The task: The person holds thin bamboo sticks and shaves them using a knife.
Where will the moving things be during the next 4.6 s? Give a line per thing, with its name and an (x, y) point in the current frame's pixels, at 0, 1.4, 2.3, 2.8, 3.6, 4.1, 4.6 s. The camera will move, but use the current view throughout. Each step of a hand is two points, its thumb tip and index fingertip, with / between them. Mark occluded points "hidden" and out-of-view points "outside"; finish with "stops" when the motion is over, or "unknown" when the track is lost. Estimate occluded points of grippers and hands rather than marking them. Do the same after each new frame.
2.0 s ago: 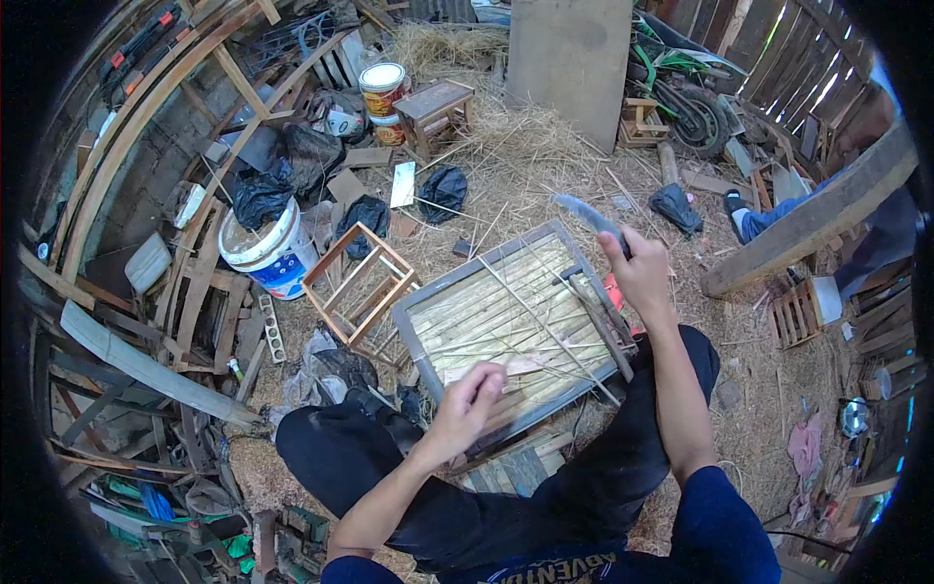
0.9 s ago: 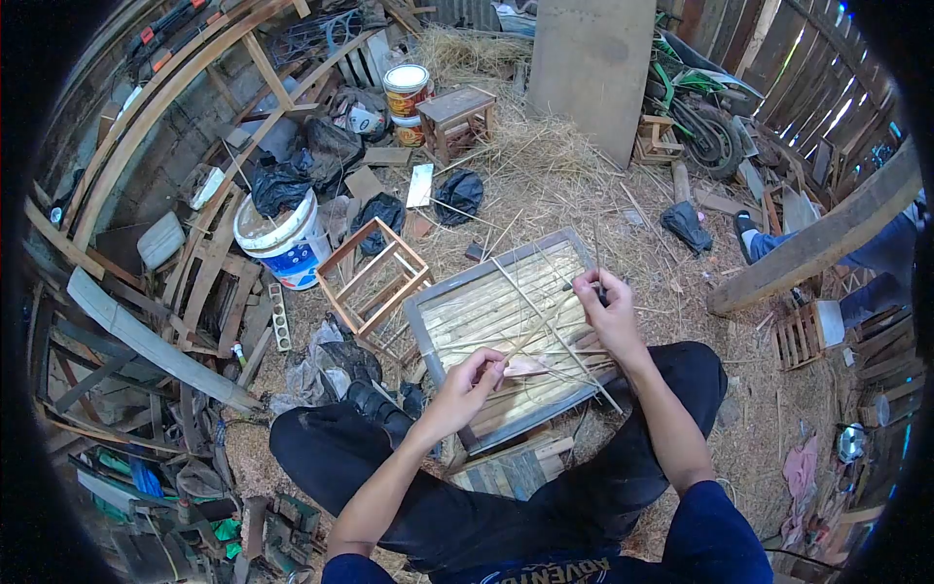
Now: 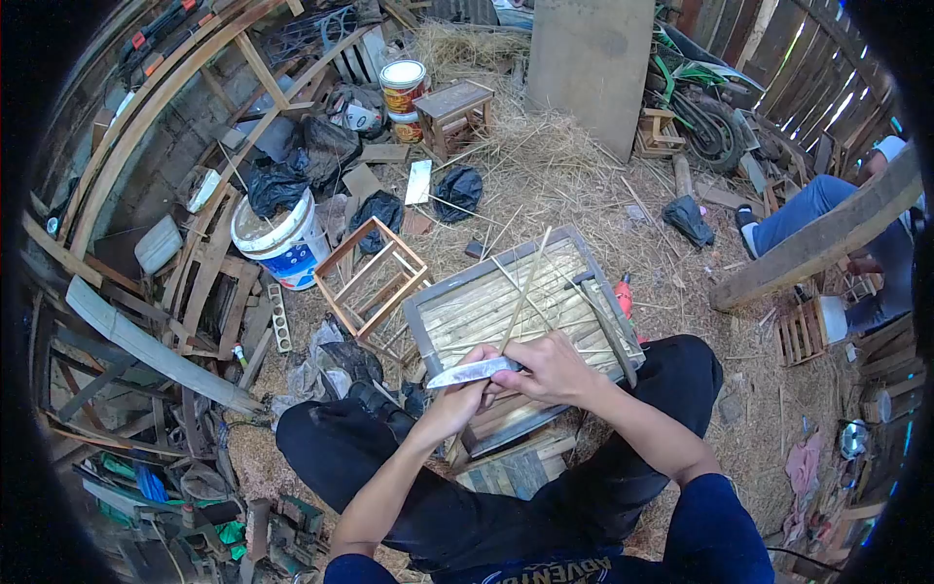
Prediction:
steel knife with dark handle: (482, 369) (504, 364) (612, 257) (478, 372) (614, 250) (511, 342) (487, 362)
thin bamboo stick: (517, 314) (481, 322) (486, 342) (512, 333) (500, 342) (519, 317) (522, 319)
left hand: (494, 364)/(501, 367) (472, 361)/(479, 378) (471, 378)/(464, 401) (491, 376)/(492, 366) (487, 375)/(479, 397) (496, 367)/(489, 383) (498, 371)/(499, 366)
right hand: (494, 378)/(509, 361) (514, 372)/(549, 357) (618, 267)/(637, 285) (490, 382)/(526, 366) (618, 263)/(637, 281) (521, 353)/(554, 347) (500, 373)/(536, 360)

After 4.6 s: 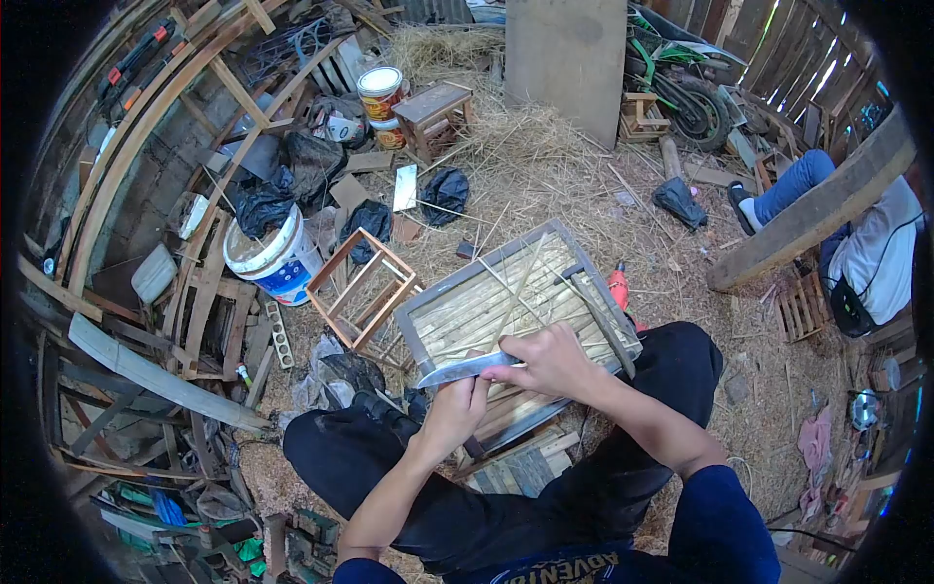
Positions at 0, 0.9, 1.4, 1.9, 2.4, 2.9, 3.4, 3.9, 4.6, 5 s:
steel knife with dark handle: (474, 366) (564, 296) (564, 291) (534, 281) (621, 243) (534, 297) (485, 324) (641, 180) (489, 321) (524, 303)
thin bamboo stick: (506, 321) (529, 281) (590, 264) (553, 259) (506, 280) (522, 291) (509, 297) (526, 350) (511, 315) (530, 292)
left hand: (486, 375)/(487, 370) (514, 333)/(522, 348) (573, 300)/(571, 319) (536, 297)/(542, 303) (500, 292)/(512, 308) (521, 304)/(525, 313) (504, 327)/(508, 326) (515, 371)/(522, 380) (509, 325)/(516, 337) (523, 311)/(530, 328)
right hand: (487, 377)/(524, 361) (567, 311)/(609, 305) (576, 304)/(615, 295) (545, 290)/(588, 276) (624, 250)/(646, 259) (544, 309)/(578, 303) (501, 331)/(533, 311) (638, 207)/(649, 231) (501, 331)/(533, 320) (534, 311)/(581, 294)

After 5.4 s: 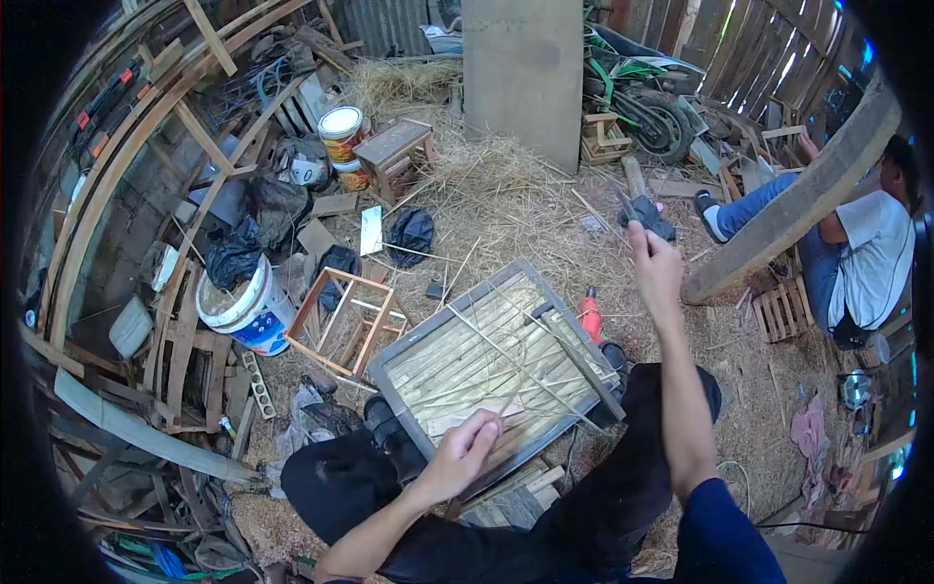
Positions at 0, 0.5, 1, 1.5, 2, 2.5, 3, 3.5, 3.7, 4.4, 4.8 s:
steel knife with dark handle: (628, 209) (452, 376) (467, 377) (490, 370) (524, 307) (447, 374) (486, 345) (500, 342) (459, 387) (483, 391) (608, 227)
thin bamboo stick: (506, 404) (445, 380) (486, 363) (491, 362) (436, 369) (454, 377) (467, 378) (450, 385) (464, 380) (491, 375) (505, 411)
left hand: (489, 422)/(497, 430) (448, 387)/(457, 384) (487, 376)/(488, 381) (483, 381)/(493, 389) (433, 371)/(448, 386) (462, 378)/(467, 364) (472, 384)/(483, 388) (453, 387)/(463, 392) (469, 387)/(472, 382) (490, 394)/(494, 396) (498, 419)/(499, 440)
right hand: (624, 238)/(627, 260) (465, 390)/(498, 369) (482, 386)/(524, 362) (503, 373)/(548, 348) (528, 318)/(564, 315) (458, 383)/(494, 364) (496, 350)/(534, 335) (509, 352)/(540, 340) (471, 394)/(507, 371) (492, 399)/(525, 362) (605, 247)/(621, 262)

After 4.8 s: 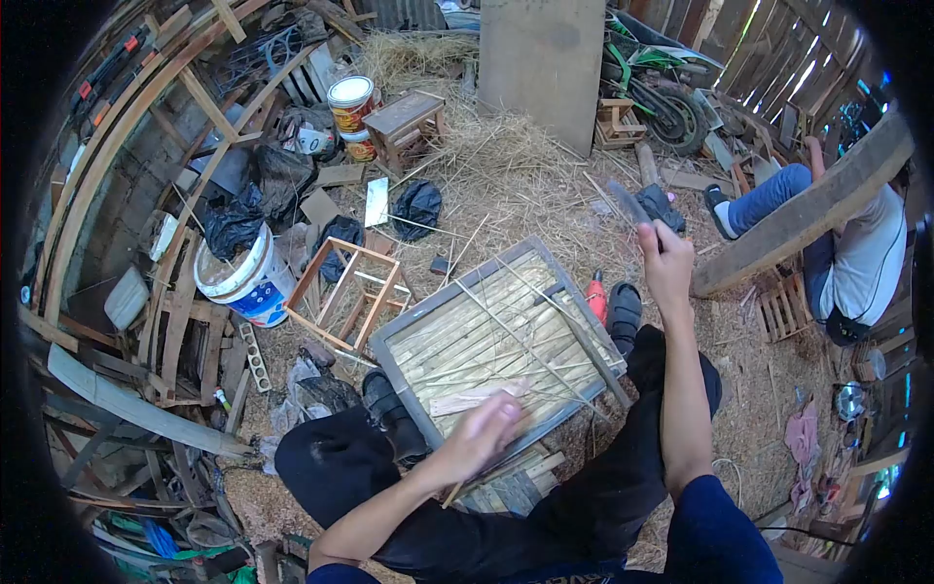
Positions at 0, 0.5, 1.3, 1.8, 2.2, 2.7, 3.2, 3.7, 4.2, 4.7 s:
steel knife with dark handle: (632, 209) (506, 321) (477, 367) (519, 327) (590, 251) (458, 355) (501, 308) (509, 315) (476, 344) (538, 322)
thin bamboo stick: (518, 394) (470, 363) (490, 357) (476, 367) (469, 385) (476, 359) (475, 365) (461, 366) (490, 342) (472, 360)
left hand: (512, 403)/(509, 425) (469, 354)/(474, 389) (490, 370)/(489, 389) (479, 368)/(483, 393) (467, 381)/(473, 406) (478, 359)/(482, 376) (483, 369)/(481, 394) (461, 364)/(467, 387) (493, 348)/(499, 346) (470, 361)/(475, 383)
right hand: (629, 229)/(642, 247) (509, 335)/(547, 321) (491, 372)/(529, 349) (525, 339)/(568, 322) (593, 266)/(616, 280) (474, 366)/(514, 347) (518, 319)/(562, 310) (519, 326)/(551, 320) (497, 351)/(524, 334) (551, 334)/(573, 328)

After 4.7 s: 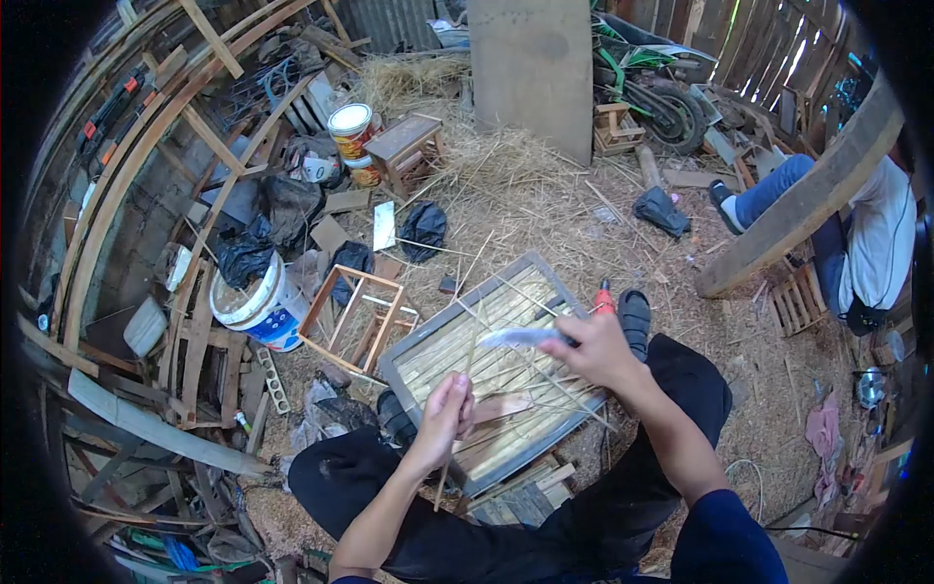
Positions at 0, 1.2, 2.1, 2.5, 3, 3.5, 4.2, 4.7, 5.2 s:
steel knife with dark handle: (527, 337) (492, 347) (562, 230) (464, 354) (459, 366) (622, 225) (452, 376) (480, 368) (556, 312)
thin bamboo stick: (466, 377) (464, 363) (479, 376) (443, 370) (462, 369) (513, 382) (461, 378) (478, 375) (493, 377)
left hand: (463, 378)/(469, 398) (461, 363)/(472, 386) (488, 384)/(491, 405) (442, 378)/(453, 392) (475, 372)/(479, 368) (520, 391)/(519, 395) (468, 380)/(476, 375) (479, 378)/(488, 384) (485, 388)/(486, 393)
right hand: (539, 348)/(564, 341) (500, 360)/(528, 345) (564, 262)/(582, 273) (477, 368)/(504, 350) (473, 375)/(509, 354) (634, 244)/(645, 261) (464, 390)/(483, 368) (492, 375)/(526, 355) (553, 338)/(563, 321)

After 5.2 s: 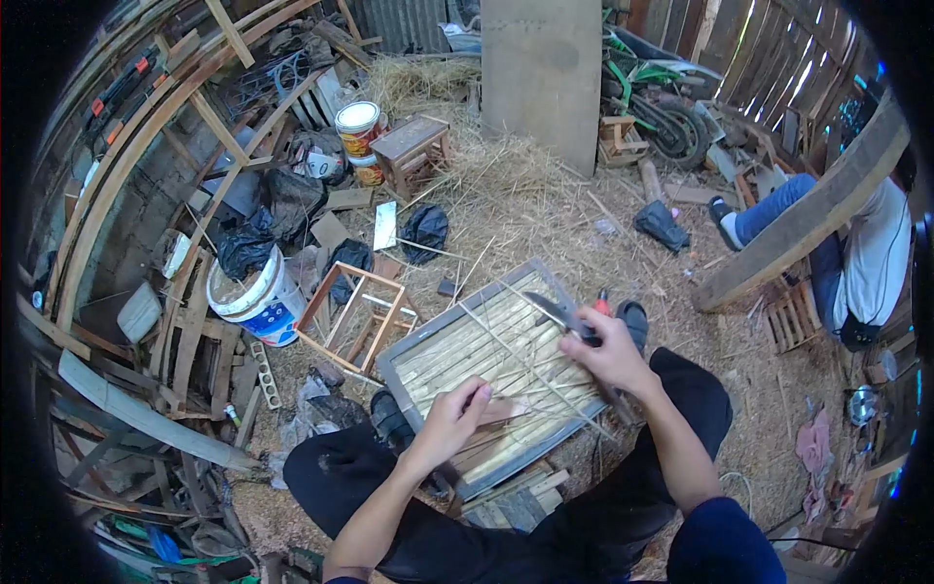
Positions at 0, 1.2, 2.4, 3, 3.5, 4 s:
steel knife with dark handle: (562, 317) (486, 351) (472, 373) (537, 341) (485, 340) (459, 373)
thin bamboo stick: (496, 380) (435, 258) (517, 264) (537, 296) (468, 286) (501, 295)
left hand: (488, 390)/(489, 395) (462, 343)/(470, 338) (484, 382)/(492, 396) (498, 397)/(505, 409) (464, 362)/(476, 367) (473, 384)/(483, 388)
right hand: (559, 343)/(568, 326) (474, 373)/(475, 381) (490, 380)/(524, 361) (551, 350)/(587, 339) (501, 350)/(536, 341) (478, 381)/(517, 359)

